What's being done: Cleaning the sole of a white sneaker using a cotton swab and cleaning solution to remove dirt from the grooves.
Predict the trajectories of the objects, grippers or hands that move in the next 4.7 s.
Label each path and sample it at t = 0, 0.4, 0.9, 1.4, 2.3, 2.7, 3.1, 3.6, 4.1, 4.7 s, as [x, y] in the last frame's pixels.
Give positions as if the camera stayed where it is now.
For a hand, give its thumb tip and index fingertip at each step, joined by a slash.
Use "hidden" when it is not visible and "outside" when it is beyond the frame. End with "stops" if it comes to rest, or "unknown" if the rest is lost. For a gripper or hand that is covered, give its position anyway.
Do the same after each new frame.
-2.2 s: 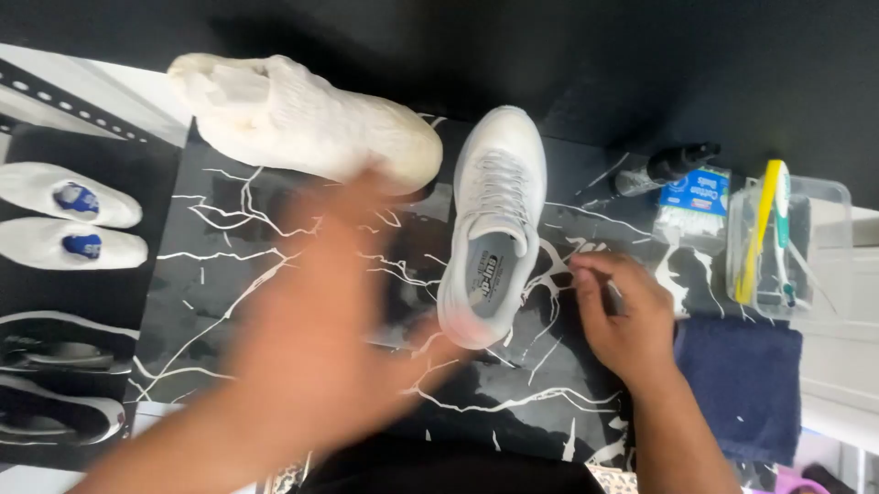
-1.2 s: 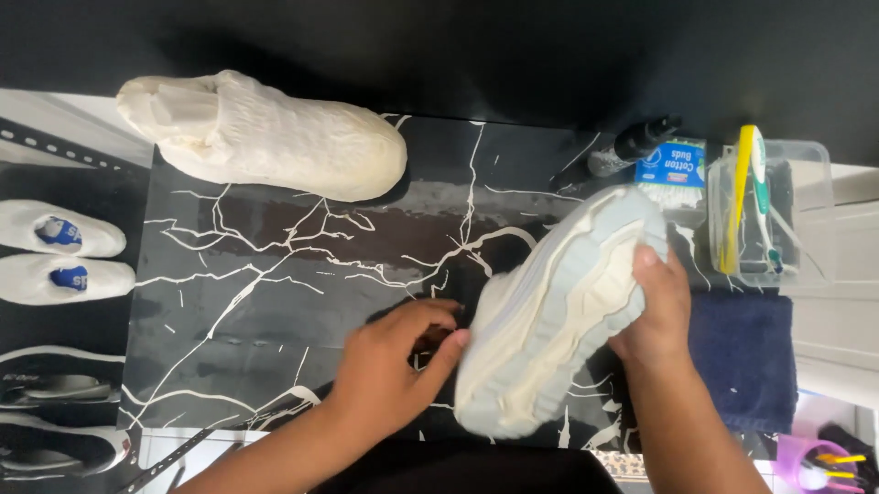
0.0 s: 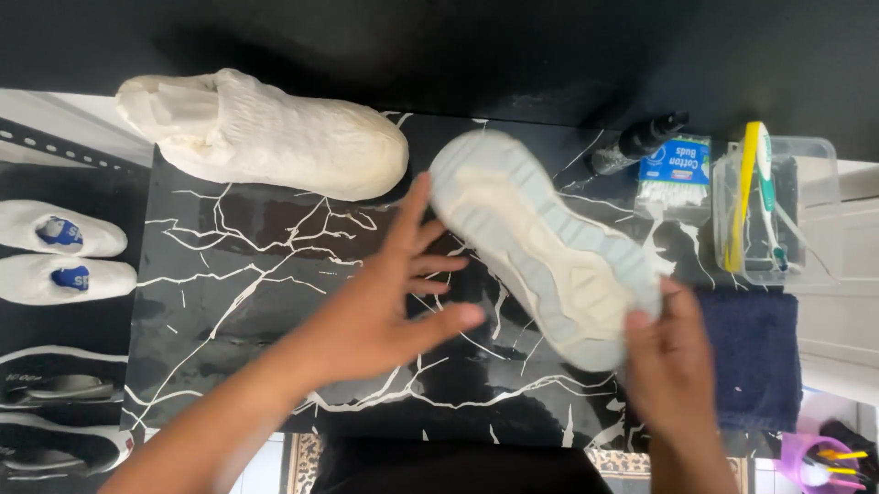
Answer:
white sneaker with pale blue sole: [544, 251] [508, 214] [509, 221] [508, 215] [511, 214] [509, 214] [510, 215] [509, 217] [507, 215] [506, 196]
blue pack of cotton buds: [674, 173] [674, 173] [674, 173] [674, 173] [670, 165] [673, 158] [670, 157] [664, 159] [664, 158] [660, 169]
left hand: [486, 319]/[420, 168] [511, 259]/[452, 136] [502, 241]/[467, 133] [498, 236]/[471, 131] [500, 236]/[475, 132] [499, 236]/[473, 133] [501, 236]/[473, 133] [498, 236]/[472, 130] [498, 237]/[471, 129] [499, 217]/[439, 105]
right hand: [634, 314]/[639, 277] [530, 325]/[557, 287] [777, 215]/[773, 213] [818, 180]/[811, 181] [663, 210]/[675, 184] [696, 203]/[687, 186] [662, 192]/[647, 184] [636, 195]/[630, 187] [676, 200]/[673, 189] [678, 191]/[667, 193]

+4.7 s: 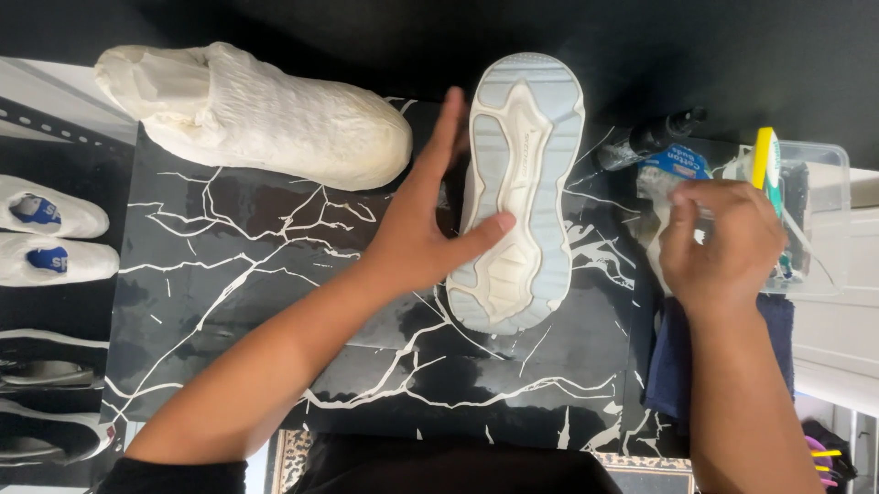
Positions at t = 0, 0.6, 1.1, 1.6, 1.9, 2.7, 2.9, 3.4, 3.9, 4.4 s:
white sneaker with pale blue sole: [518, 195] [519, 193] [530, 196] [528, 195] [523, 187] [552, 170] [558, 205] stops
small black spray bottle: [651, 137] [651, 137] [656, 141] [664, 217] [613, 247] [586, 247] [611, 266] [615, 269] [604, 277] [566, 233]
blue pack of cotton buds: [673, 172] [694, 165] stops
white cotton swab: hidden hidden [700, 165] [712, 240] [659, 261] [633, 276] [638, 274] [651, 271] [664, 268] [651, 247]
left hand: [508, 216]/[450, 93] [518, 231]/[542, 195] [554, 276]/[534, 237] [539, 295]/[553, 222] [589, 284]/[541, 215] [609, 248]/[612, 179] [632, 303]/[637, 188] [636, 295]/[673, 223] [628, 298]/[655, 229] [599, 252]/[610, 158]
right hand: [690, 195]/[678, 197] [647, 184]/[680, 171] [635, 154]/[664, 138] [674, 234]/[709, 205] [632, 261]/[628, 213] [605, 291]/[608, 269] [611, 283]/[604, 256] [667, 273]/[658, 222] [666, 273]/[663, 268] [656, 249]/[649, 244]

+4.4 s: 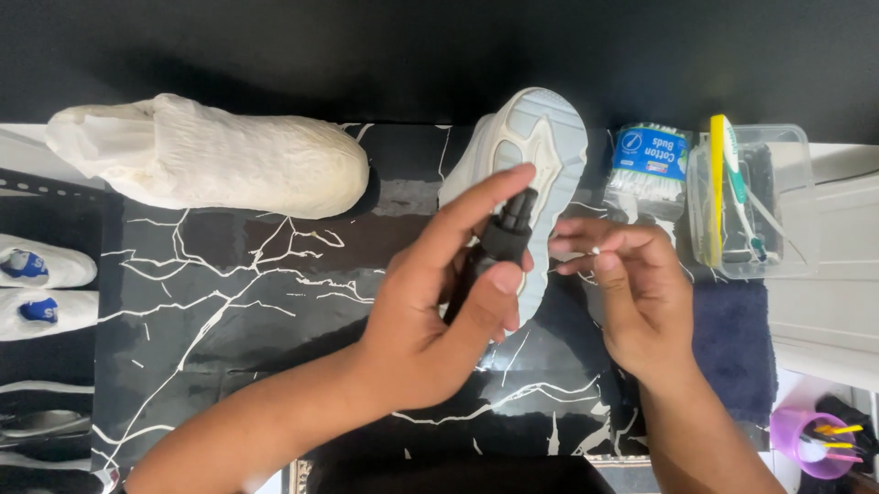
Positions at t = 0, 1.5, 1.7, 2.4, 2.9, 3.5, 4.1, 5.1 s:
small black spray bottle: [494, 254] [539, 291] [545, 303] [542, 310] [544, 311] [545, 316] [549, 317] [328, 272]
white cotton swab: [599, 252] [626, 285] [611, 290] [613, 288] [610, 291] [608, 296] [613, 294] [592, 252]
left hand: [510, 277]/[521, 180] [557, 309]/[587, 251] [569, 324]/[596, 261] [562, 327]/[587, 260] [560, 332]/[584, 260] [561, 332]/[583, 273] [564, 334]/[588, 266] [368, 268]/[351, 242]
right hand: [604, 254]/[597, 250] [636, 288]/[634, 281] [613, 290]/[612, 283] [609, 287]/[608, 281] [605, 292]/[605, 284] [602, 297]/[600, 289] [608, 293]/[607, 287] [602, 251]/[591, 247]

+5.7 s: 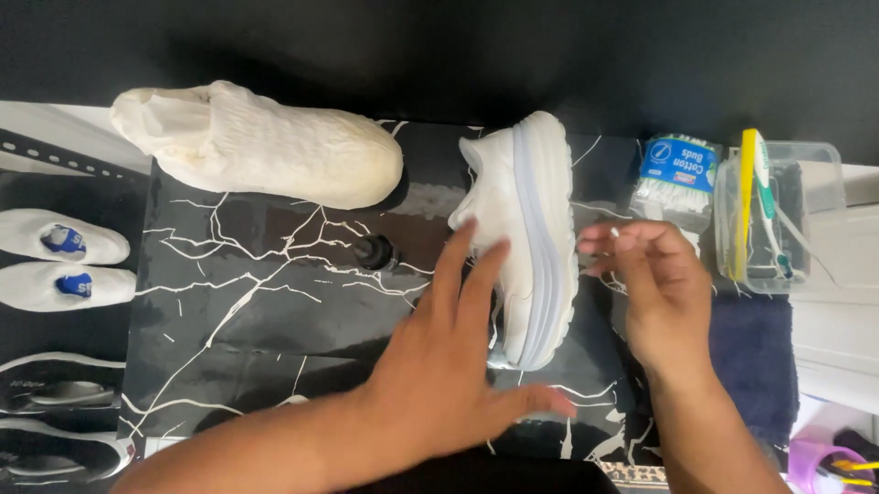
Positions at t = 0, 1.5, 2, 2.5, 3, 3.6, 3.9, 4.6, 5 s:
white sneaker with pale blue sole: [525, 239] [526, 220] [523, 219] [522, 216] [515, 215] [515, 216] [523, 218] [510, 215] [524, 216]
white cotton swab: [617, 235] [566, 277] [548, 269] [551, 271] hidden hidden hidden hidden [541, 310]
left hand: [574, 411]/[496, 245] [503, 281]/[516, 212] [504, 304]/[543, 237] [503, 284]/[541, 234] [480, 271]/[541, 232] [485, 274]/[544, 232] [502, 262]/[545, 233] [474, 261]/[532, 254] [511, 276]/[532, 261]
right hand: [620, 235]/[611, 243] [567, 283]/[569, 271] [558, 276]/[554, 267] [559, 277]/[555, 271] [515, 306]/[520, 305] [517, 302]/[536, 319] [514, 322]/[525, 323] [487, 319]/[497, 321] [542, 312]/[538, 310]

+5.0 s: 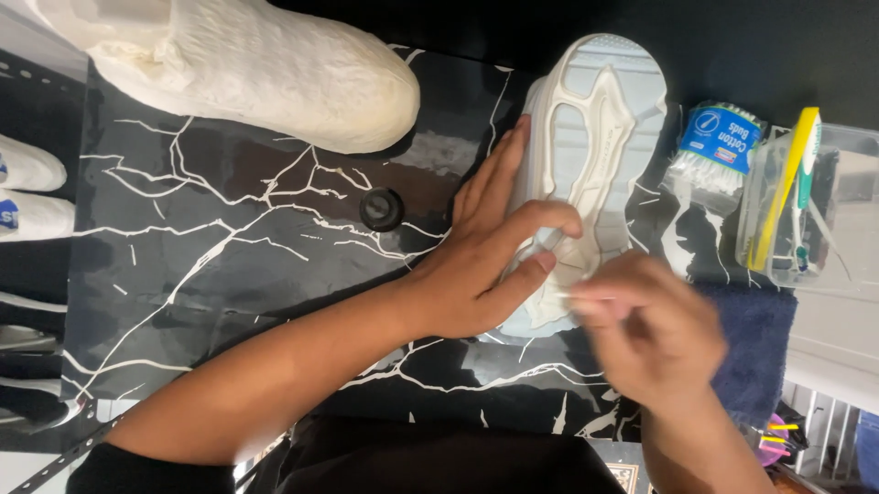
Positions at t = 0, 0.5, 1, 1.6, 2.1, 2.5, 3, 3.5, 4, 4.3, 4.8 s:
white cotton swab: [577, 296] [574, 264] [568, 264] [575, 264] hidden hidden hidden hidden [579, 265] [574, 264] [566, 262]
right hand: [578, 299]/[574, 295] [577, 275]/[588, 266] [566, 272]/[583, 271] [584, 275]/[587, 270] [570, 276]/[591, 283] [570, 274]/[583, 277] [564, 271]/[572, 267] [569, 272]/[583, 274] [586, 268]/[601, 275] [566, 266]/[576, 277] [577, 277]/[571, 270]

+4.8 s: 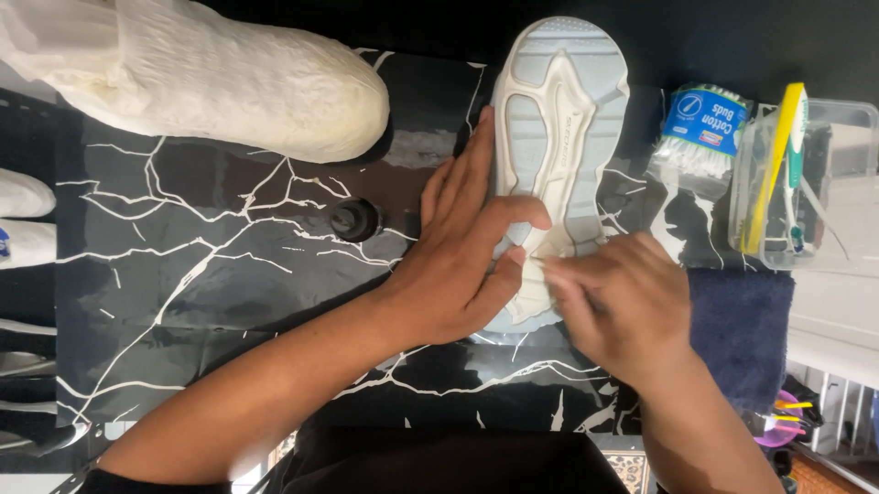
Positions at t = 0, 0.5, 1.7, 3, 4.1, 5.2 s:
small black spray bottle: [354, 221] [354, 221] [371, 228] [564, 303] [561, 302] [387, 206]
white cotton swab: [545, 261] [617, 239] [663, 214] [634, 268] [625, 276] [609, 247]
left hand: [519, 249]/[542, 223] [513, 226]/[520, 140] [396, 239]/[382, 195] [588, 327]/[615, 239] [572, 327]/[598, 253] [434, 288]/[348, 202]
right hand: [557, 275]/[552, 268] [610, 238]/[609, 235] [646, 204]/[646, 207] [627, 265]/[631, 259] [615, 274]/[625, 271] [591, 247]/[593, 244]

